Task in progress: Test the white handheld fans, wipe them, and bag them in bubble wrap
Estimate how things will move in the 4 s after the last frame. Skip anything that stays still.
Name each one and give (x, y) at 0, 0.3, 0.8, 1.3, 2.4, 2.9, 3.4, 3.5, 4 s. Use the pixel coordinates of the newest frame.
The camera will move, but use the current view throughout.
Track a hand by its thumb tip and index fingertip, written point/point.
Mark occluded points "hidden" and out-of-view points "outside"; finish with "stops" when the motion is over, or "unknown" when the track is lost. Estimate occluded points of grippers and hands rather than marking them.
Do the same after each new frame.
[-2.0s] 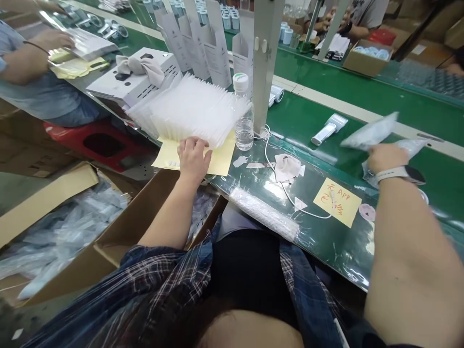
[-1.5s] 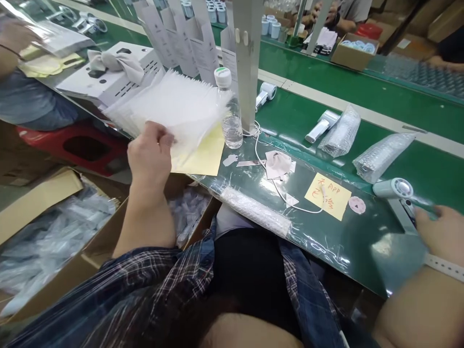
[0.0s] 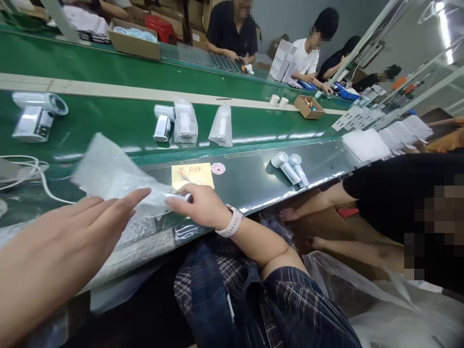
white handheld fan: (156, 196) (137, 214) (59, 95) (139, 119) stops
bubble wrap bag: (120, 177) (119, 214) (59, 97) (139, 119) stops
white handheld fan: (285, 167) (285, 167) (285, 167) (285, 167) (285, 167) (285, 167) (214, 166) (192, 181) (150, 204)
white handheld fan: (163, 123) (163, 123) (163, 123) (163, 123) (103, 202) (8, 213) stops
white handheld fan: (36, 116) (36, 116) (36, 116) (36, 116) (77, 209) (71, 218) stops
right hand: (149, 211)/(169, 209) (145, 242)/(148, 210) (142, 108)/(148, 112) (162, 146)/(166, 141) (153, 216)/(134, 206) unknown

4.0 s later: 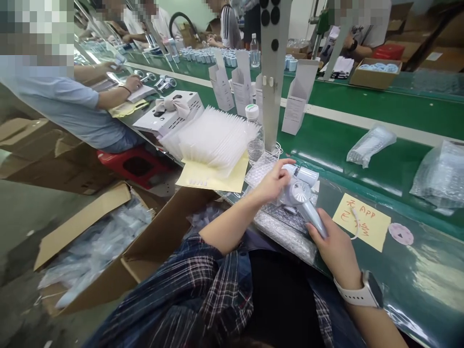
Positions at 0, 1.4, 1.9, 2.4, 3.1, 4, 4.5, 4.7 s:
white handheld fan: (304, 201) (357, 130) (416, 177) stops
bubble wrap bag: (264, 171) (356, 129) (416, 177) stops
white handheld fan: hidden hidden hidden (437, 262) (319, 209) (337, 222) (379, 123) (356, 137)
bubble wrap bag: hidden hidden (248, 147) (281, 176) (275, 180) (339, 225) (379, 121) (356, 137)
left hand: (291, 179)/(298, 165) (216, 175)/(218, 175) (243, 161)/(235, 160) (308, 197)/(313, 195) (303, 189)/(328, 178) (313, 169)/(314, 148) (280, 187)/(276, 177) (282, 187)/(276, 179)
right hand: (309, 222)/(311, 211) (346, 149)/(348, 149) unknown

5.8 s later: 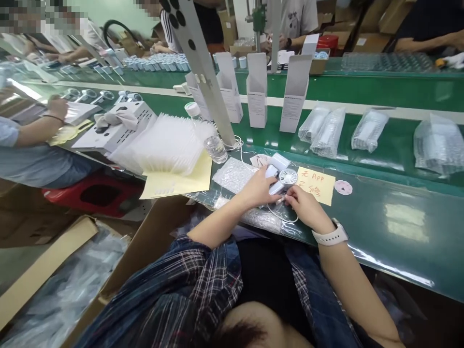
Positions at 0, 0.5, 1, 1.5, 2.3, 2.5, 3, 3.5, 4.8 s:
white handheld fan: (277, 165) (265, 154) (268, 156) (275, 158) (258, 156) (254, 156) (259, 161) (326, 182) (305, 185)
white handheld fan: (283, 182) (282, 179) (277, 172) (283, 173) (248, 166) (240, 164) (248, 174) hidden (271, 180)
left hand: (279, 198)/(276, 185) (278, 191)/(271, 177) (274, 181)/(269, 175) (281, 186)/(277, 173) (219, 165)/(259, 174) (214, 154)/(256, 167) (214, 170)/(260, 178) unknown
right hand: (286, 197)/(287, 199) (288, 200)/(290, 202) (287, 199)/(291, 202) (284, 195)/(290, 197) (262, 202)/(266, 215) (261, 205)/(264, 214) (273, 200)/(274, 212) (288, 203)/(295, 185) (294, 202)/(292, 190)

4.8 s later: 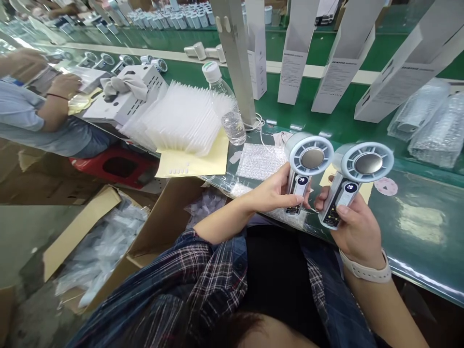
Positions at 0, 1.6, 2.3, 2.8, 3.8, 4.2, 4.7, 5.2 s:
white handheld fan: (353, 182) (357, 186) (350, 192) (358, 196) (365, 192) (360, 197) (381, 198) hidden
white handheld fan: (304, 170) (297, 164) (308, 177) (316, 180) (323, 178) (325, 183) (335, 180) (311, 201)
left hand: (309, 206)/(305, 180) (306, 173)/(294, 165) (300, 186)/(291, 177) (324, 207)/(324, 195) (319, 180)/(304, 176) (326, 187)/(310, 180) (325, 203)/(323, 181) (315, 196)/(334, 195)
right hand: (334, 200)/(329, 184) (347, 201)/(333, 187) (363, 186)/(330, 183) (366, 190)/(341, 190) (378, 186)/(368, 169) (360, 191)/(359, 184) (363, 201)/(367, 186) unknown

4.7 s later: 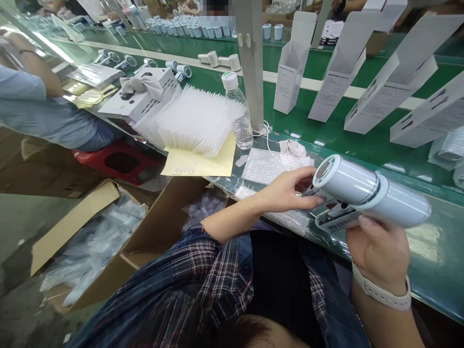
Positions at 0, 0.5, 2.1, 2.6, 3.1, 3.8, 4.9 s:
white handheld fan: (381, 206) hidden hidden hidden (426, 204) (386, 199) (386, 199)
white handheld fan: (337, 187) (314, 206) hidden (227, 136) (244, 135) (348, 182) (341, 188)
left hand: (328, 208)/(326, 187) (318, 200)/(336, 201) unknown

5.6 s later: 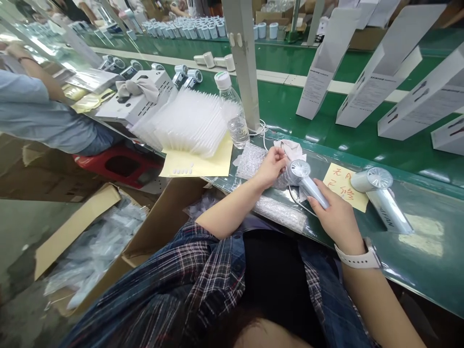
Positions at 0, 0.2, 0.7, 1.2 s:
white handheld fan: (304, 181) (306, 185) (313, 171) (290, 186)
bubble wrap bag: (254, 162) (259, 159) (288, 143) (287, 194)
left hand: (288, 161)/(284, 156) (293, 166)/(292, 165) (297, 169)/(300, 170) (308, 157)/(286, 148)
right hand: (311, 195)/(311, 181) (309, 197)/(310, 181) (312, 190)/(315, 181) (315, 198)/(314, 203)

